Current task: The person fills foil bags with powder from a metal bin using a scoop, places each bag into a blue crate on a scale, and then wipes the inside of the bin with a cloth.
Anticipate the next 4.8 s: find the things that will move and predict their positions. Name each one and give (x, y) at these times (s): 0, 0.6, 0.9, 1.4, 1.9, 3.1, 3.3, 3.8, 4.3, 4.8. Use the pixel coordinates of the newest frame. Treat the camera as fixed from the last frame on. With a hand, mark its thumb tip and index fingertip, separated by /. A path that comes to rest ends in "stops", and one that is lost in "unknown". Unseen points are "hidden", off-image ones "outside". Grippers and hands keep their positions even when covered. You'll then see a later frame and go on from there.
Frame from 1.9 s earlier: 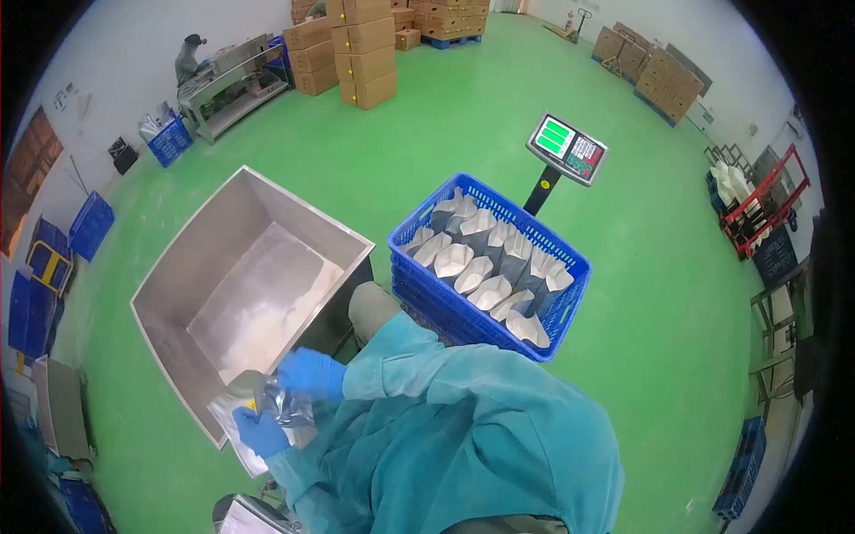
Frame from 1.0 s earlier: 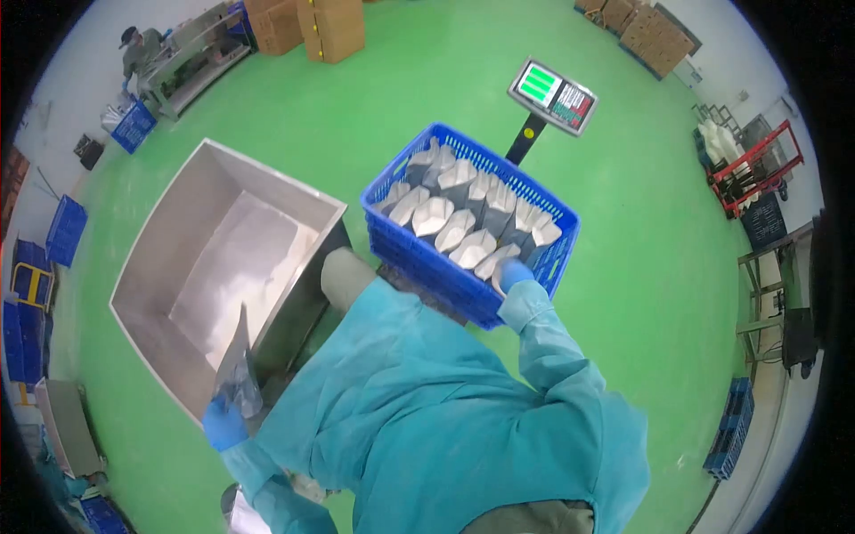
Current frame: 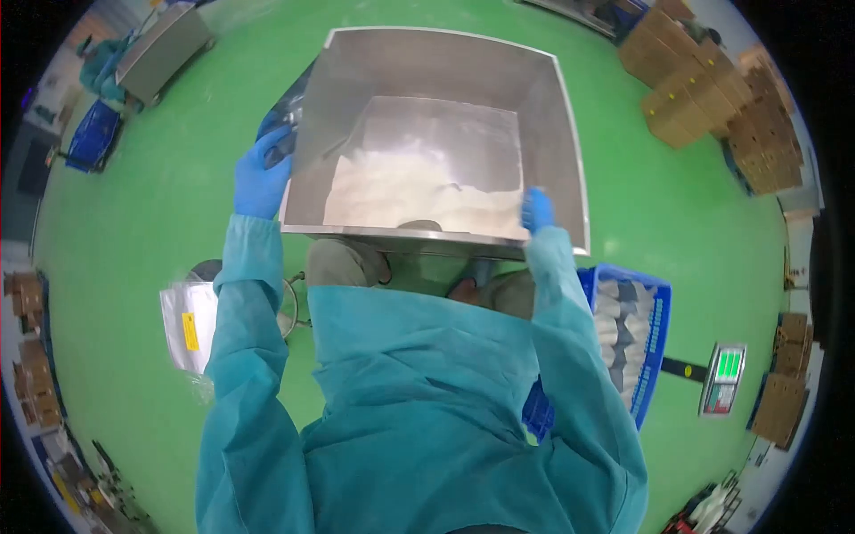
silver foil bag: (287, 113) (352, 110) (356, 122) (364, 135) (364, 149) (363, 156) (364, 154) (363, 154) (358, 141) (353, 140)
metal scoop: (419, 226) (402, 210) (417, 151) (390, 162) (356, 177) (443, 218) (376, 226) (363, 205) (315, 121) (404, 168)
left hand: (292, 156)/(288, 131) (332, 124)/(336, 111) (337, 137)/(342, 129) (350, 149)/(349, 135) (350, 158)/(353, 144) (343, 156)/(346, 151) (342, 157)/(345, 152) (344, 153)/(350, 148) (348, 151)/(352, 148) (339, 146)/(344, 145)
right hand: (521, 200)/(521, 211) (436, 234)/(449, 238) (449, 182)/(456, 186) (376, 228)/(380, 224) (408, 197)/(415, 194) (472, 237)/(475, 236) (400, 240)/(402, 238) (398, 221)/(401, 210) (366, 131)/(372, 128) (428, 186)/(440, 186)

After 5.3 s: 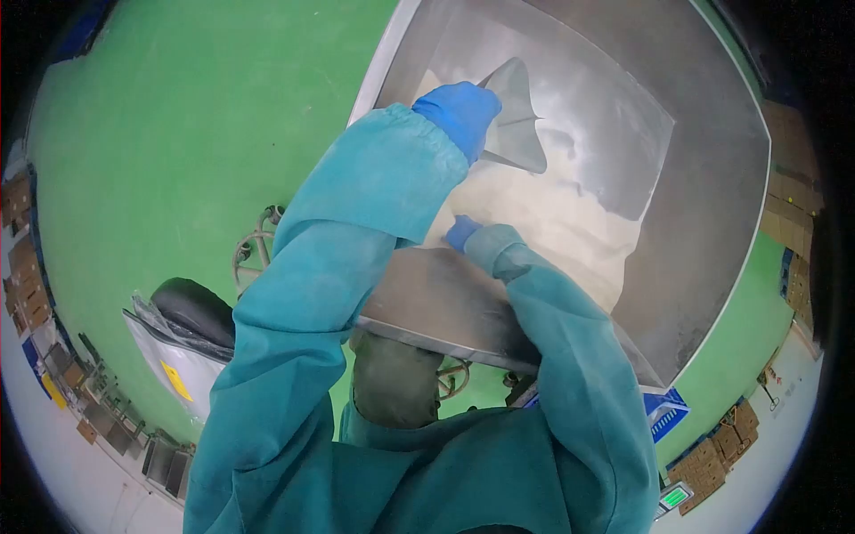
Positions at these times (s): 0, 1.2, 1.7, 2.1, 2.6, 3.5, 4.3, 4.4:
silver foil bag: (514, 120) (512, 133) (514, 137) (503, 139) (508, 140) (503, 322) (685, 519) (683, 509)
metal scoop: hidden (608, 195) (522, 230) (560, 145) (497, 234) stops
left hand: (471, 121)/(487, 107) (463, 131)/(472, 126) (466, 133)/(479, 125) (460, 130)/(473, 119) (462, 138)/(469, 135) (549, 400)/(550, 388) (428, 365)/(437, 339) (424, 367)/(430, 340)
right hand: (444, 237)/(455, 227) (646, 260)/(631, 239) (556, 249)/(565, 252) (643, 199)/(657, 210) (550, 185)/(558, 181) (529, 373)/(538, 347) (687, 518)/(690, 514) (685, 508)/(687, 505)

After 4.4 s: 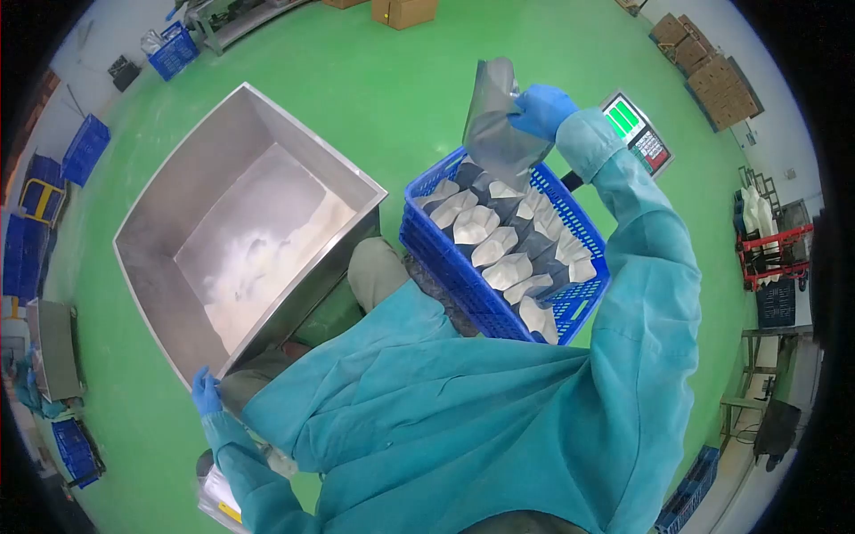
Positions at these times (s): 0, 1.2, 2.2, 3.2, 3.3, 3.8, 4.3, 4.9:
silver foil bag: (501, 127) (472, 188) stops
left hand: (207, 375)/(205, 367) (330, 267)/(331, 261) (466, 248)/(436, 228) (178, 372)/(164, 380) (189, 374)/(171, 387) (187, 367)/(182, 374) (192, 370)/(188, 379) (192, 383)/(194, 389)
right hand: (512, 119)/(520, 115) (483, 167)/(485, 169) (464, 197)/(465, 193) (283, 257)/(290, 248) (269, 263)/(281, 254) (240, 369)/(237, 353) (223, 332)/(230, 333) (478, 171)/(483, 177)

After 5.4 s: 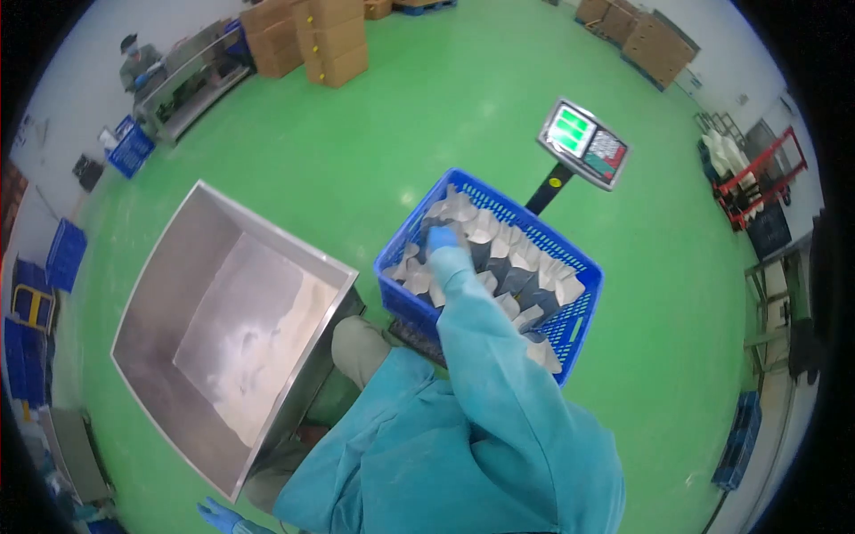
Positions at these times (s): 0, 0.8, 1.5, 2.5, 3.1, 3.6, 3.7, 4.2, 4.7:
metal scoop: (281, 401) (281, 401) (281, 401) (281, 401) (281, 401) (281, 401) (284, 405) (272, 347) (267, 307)
silver foil bag with yellow label: outside outside outside (230, 504) (208, 438) (156, 420) (162, 414) (168, 420) (175, 443)
left hand: (204, 499)/(196, 505) outside outside (243, 508)/(237, 509) (222, 461)/(224, 459) (162, 437)/(155, 432) (168, 434)/(162, 430) (168, 436)/(164, 432) (175, 443)/(171, 442)
right hand: (428, 236)/(431, 232) (274, 403)/(279, 382) (275, 402)/(282, 383) (280, 503)/(277, 502) (204, 461)/(201, 457) (283, 378)/(289, 366) (295, 396)/(305, 386) (275, 325)/(277, 323) (228, 342)/(219, 329)

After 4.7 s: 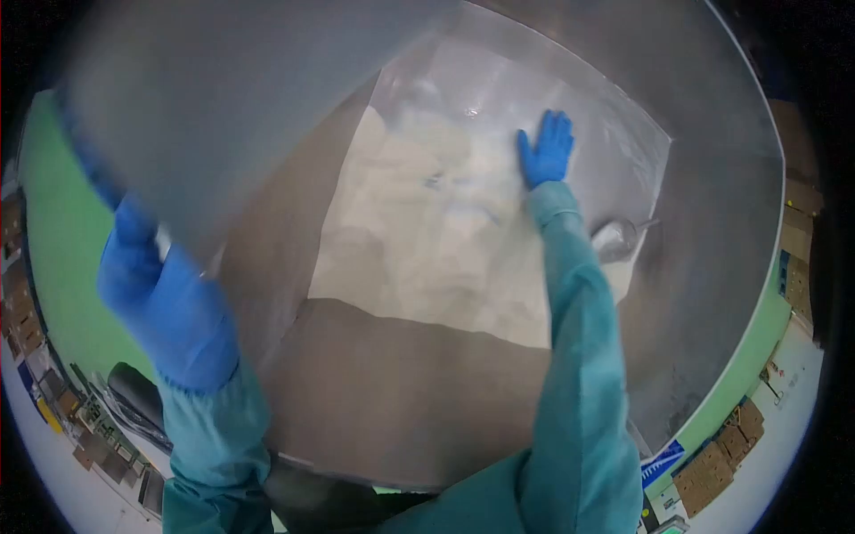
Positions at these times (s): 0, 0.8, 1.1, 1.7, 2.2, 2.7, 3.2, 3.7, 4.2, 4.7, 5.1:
metal scoop: (616, 240) (616, 240) (616, 240) (616, 240) (640, 293) (528, 287) (413, 297) (509, 293) (577, 327) (490, 319) (426, 312)
silver foil bag with yellow label: (207, 113) (195, 92) (237, 55) (250, 72) (292, 80) (286, 131) (442, 258) (418, 292) (429, 245) (426, 253) (428, 223)
left hand: (190, 202)/(181, 177) (196, 211)/(177, 174) (192, 209)/(174, 167) (195, 194)/(188, 160) (232, 197)/(235, 158) (264, 204)/(267, 164) (360, 257)/(365, 240) (402, 283)/(410, 246) (362, 217)/(366, 201) (358, 245)/(370, 194) (357, 227)/(379, 180)
right hand: (528, 133)/(552, 112) (473, 169)/(481, 138) (430, 284)/(424, 256) (603, 239)/(614, 213) (628, 315)/(633, 319) (542, 320)/(550, 320) (440, 308)/(449, 298) (584, 312)/(595, 292) (581, 328)/(596, 301) (389, 300)/(398, 287) (497, 340)/(507, 313)

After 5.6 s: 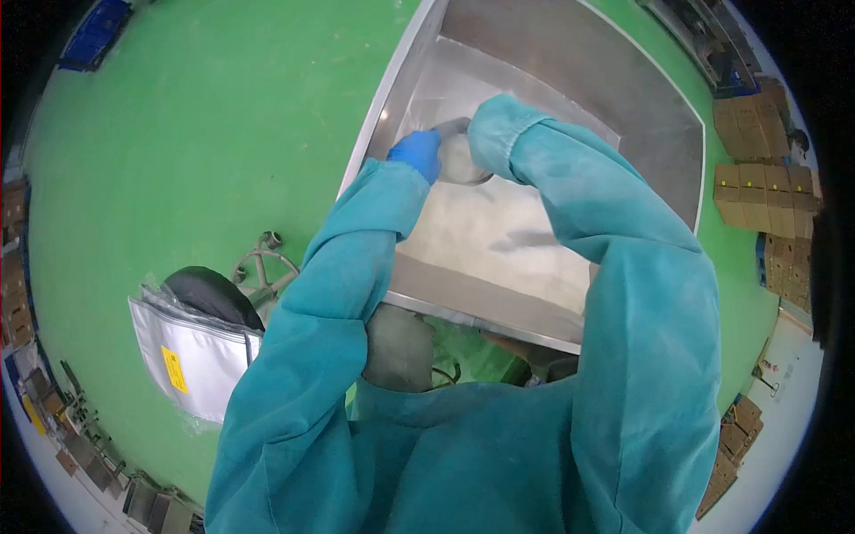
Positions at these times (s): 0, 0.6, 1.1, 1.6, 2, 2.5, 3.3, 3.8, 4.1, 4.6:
metal scoop: (460, 158) (588, 280) (433, 246) (422, 242) (503, 198) (488, 140) (460, 218) (513, 147) (510, 125) (478, 231)
silver foil bag with yellow label: (452, 136) (463, 161) (470, 163) (467, 160) (464, 147) (452, 145) (456, 133) (455, 143) (455, 144) (462, 158)
left hand: (437, 152)/(444, 138) (426, 164)/(430, 152) (434, 165)/(437, 149) (433, 163)/(438, 146) (430, 160)/(439, 146) (421, 154)/(423, 145) (426, 147)/(431, 134) (430, 162)/(436, 143) (428, 159)/(428, 151) (435, 182)/(441, 183)
right hand: (494, 143)/(495, 140) (591, 294)/(594, 295) (455, 263)/(454, 259) (432, 246)/(437, 245) (547, 200)/(550, 192) (525, 151)/(525, 135) (481, 229)/(492, 235) (555, 158)/(567, 159) (546, 136)/(544, 135) (487, 145)/(488, 140)

